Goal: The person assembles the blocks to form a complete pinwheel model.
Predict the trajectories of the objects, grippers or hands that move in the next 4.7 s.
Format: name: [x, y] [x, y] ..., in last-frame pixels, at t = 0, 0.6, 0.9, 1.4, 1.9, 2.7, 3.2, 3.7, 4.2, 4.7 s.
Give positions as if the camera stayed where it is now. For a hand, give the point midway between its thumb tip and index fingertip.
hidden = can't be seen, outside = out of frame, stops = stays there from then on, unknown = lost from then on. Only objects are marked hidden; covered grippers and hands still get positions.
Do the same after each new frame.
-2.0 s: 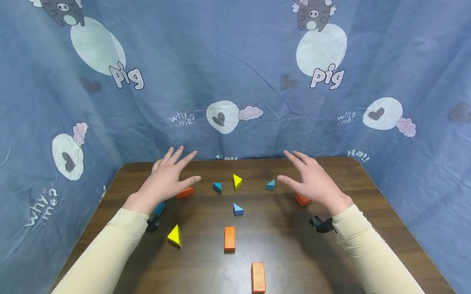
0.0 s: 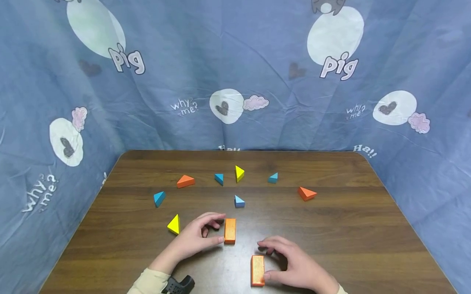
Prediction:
orange rectangular block: [258, 270] [257, 270] [257, 270] [256, 267] [250, 259] [236, 257] [236, 255] [235, 255] [236, 254] [236, 250]
left hand: [218, 225] [221, 227] [221, 227] [221, 228] [225, 225] [226, 224] [225, 224] [225, 218] stops
right hand: [254, 258] [253, 266] [252, 268] [252, 265] [245, 257] [231, 254] stops

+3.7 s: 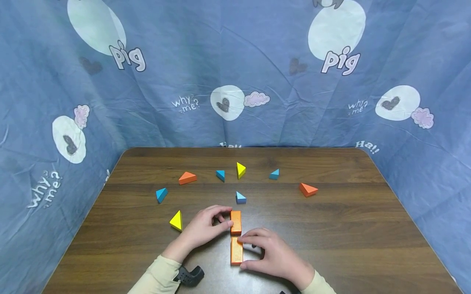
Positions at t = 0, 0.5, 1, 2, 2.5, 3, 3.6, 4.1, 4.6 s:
left hand: [226, 214] [227, 216] [227, 216] [228, 216] [227, 217] [228, 229] stops
right hand: [232, 251] [232, 251] [232, 248] [232, 247] [233, 248] [235, 247] [244, 231] [249, 198] [242, 191]

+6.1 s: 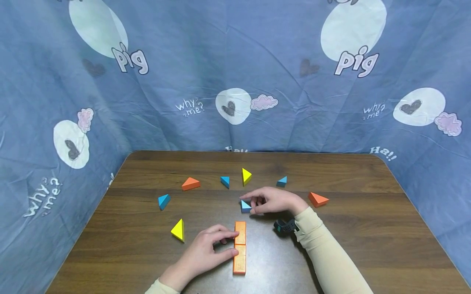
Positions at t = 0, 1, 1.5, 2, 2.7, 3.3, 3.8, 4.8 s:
small light blue triangular block: [245, 207] [245, 207] [244, 207] [242, 212] [239, 215] stops
right hand: [238, 204] [239, 205] [238, 205] [235, 210] [233, 214] [234, 218] [236, 218] [255, 204]

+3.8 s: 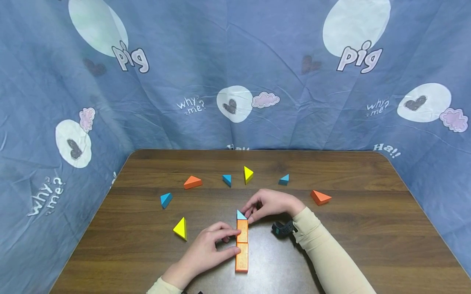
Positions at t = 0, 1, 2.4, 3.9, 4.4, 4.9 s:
right hand: [238, 216] [257, 202] [310, 189] [317, 197] stops

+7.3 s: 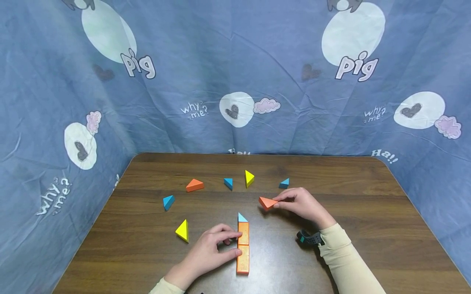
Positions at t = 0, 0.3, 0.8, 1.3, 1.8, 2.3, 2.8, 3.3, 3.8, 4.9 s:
red-orange triangular block: [267, 203] [261, 208] [254, 213] [250, 215] stops
right hand: [266, 204] [260, 207] [253, 210] [250, 213] [248, 213] [248, 214] [248, 214] [248, 213] [248, 214] [261, 198]

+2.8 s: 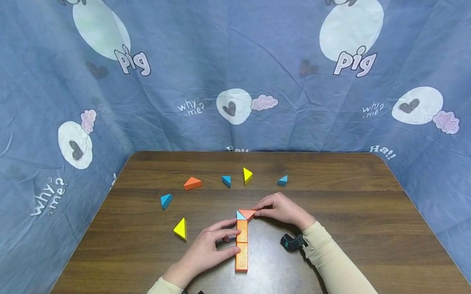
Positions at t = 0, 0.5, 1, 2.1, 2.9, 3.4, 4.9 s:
right hand: [246, 212] [247, 211] [247, 212] [259, 195] [280, 177] [282, 178] [277, 179]

